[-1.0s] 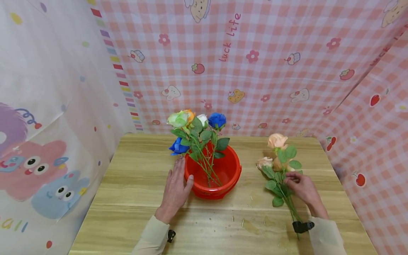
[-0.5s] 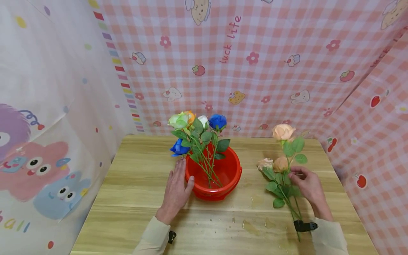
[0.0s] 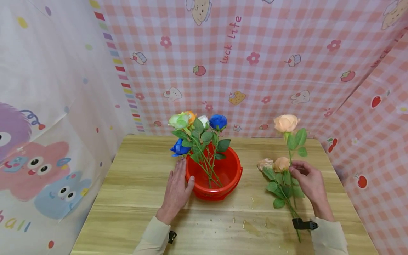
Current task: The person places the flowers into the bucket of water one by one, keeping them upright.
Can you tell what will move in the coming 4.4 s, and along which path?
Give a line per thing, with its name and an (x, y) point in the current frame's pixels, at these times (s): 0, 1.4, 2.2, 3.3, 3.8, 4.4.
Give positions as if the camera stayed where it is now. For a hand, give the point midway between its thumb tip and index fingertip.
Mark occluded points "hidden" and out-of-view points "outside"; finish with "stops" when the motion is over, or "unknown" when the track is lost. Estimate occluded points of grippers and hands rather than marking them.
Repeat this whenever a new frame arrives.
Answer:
peach rose with leafy stem: (290, 151) (279, 130) (264, 119) (240, 113) (224, 121) (214, 134)
right hand: (285, 163) (270, 149) (257, 142) (234, 138) (222, 144) (216, 150)

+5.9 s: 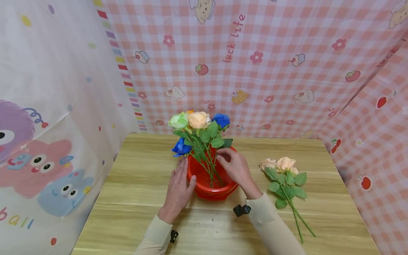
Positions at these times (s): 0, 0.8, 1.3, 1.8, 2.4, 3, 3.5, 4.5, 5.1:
peach rose with leafy stem: (280, 184) (280, 184) (280, 184) (280, 184) (280, 184) (280, 184) (280, 184) (288, 186) (292, 179)
right hand: (216, 153) (243, 154) (263, 158) (274, 165) (282, 176) (289, 185) (288, 196) (285, 197) (290, 192)

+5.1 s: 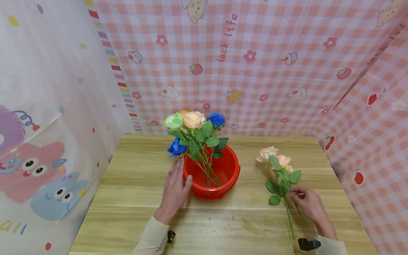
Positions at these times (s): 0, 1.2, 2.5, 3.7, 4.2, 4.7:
peach rose with leafy stem: (280, 176) (287, 160) (271, 140) (254, 123) (242, 122) (233, 125)
right hand: (285, 190) (285, 174) (265, 159) (245, 146) (235, 144) (228, 146)

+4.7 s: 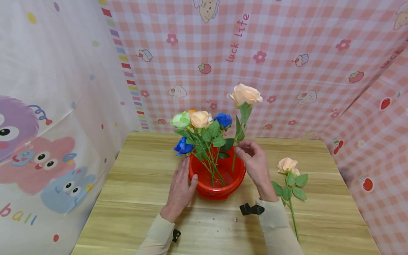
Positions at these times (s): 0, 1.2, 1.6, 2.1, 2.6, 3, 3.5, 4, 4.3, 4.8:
peach rose with leafy stem: (241, 125) (221, 134) (219, 135) (216, 139) (219, 145) (225, 146) stops
right hand: (235, 146) (221, 152) (219, 153) (215, 155) (219, 156) (229, 154) (245, 158) (263, 166) (270, 170) (282, 178)

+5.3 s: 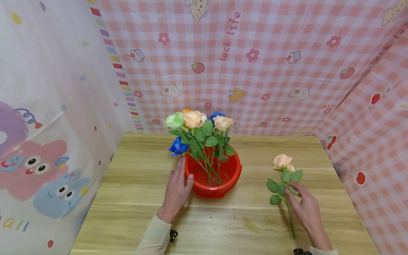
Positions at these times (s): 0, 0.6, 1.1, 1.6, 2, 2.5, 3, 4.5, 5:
peach rose with leafy stem: (283, 185) (283, 185) (283, 185) (284, 185) (283, 185) (281, 185) (279, 177) (268, 140) (259, 126)
right hand: (282, 183) (282, 193) (282, 198) (282, 199) (281, 200) (278, 199) (275, 192) (259, 164) (248, 155)

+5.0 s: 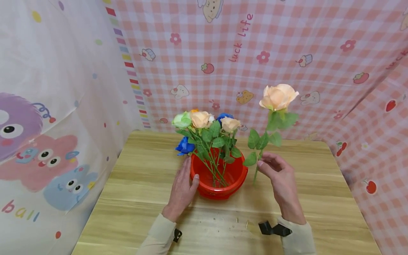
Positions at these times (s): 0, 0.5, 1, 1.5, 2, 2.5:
peach rose with leafy stem: (268, 129) (255, 124) (233, 134) (223, 140) (216, 141) (213, 143)
right hand: (255, 157) (241, 152) (226, 156) (220, 160) (215, 162) (212, 164)

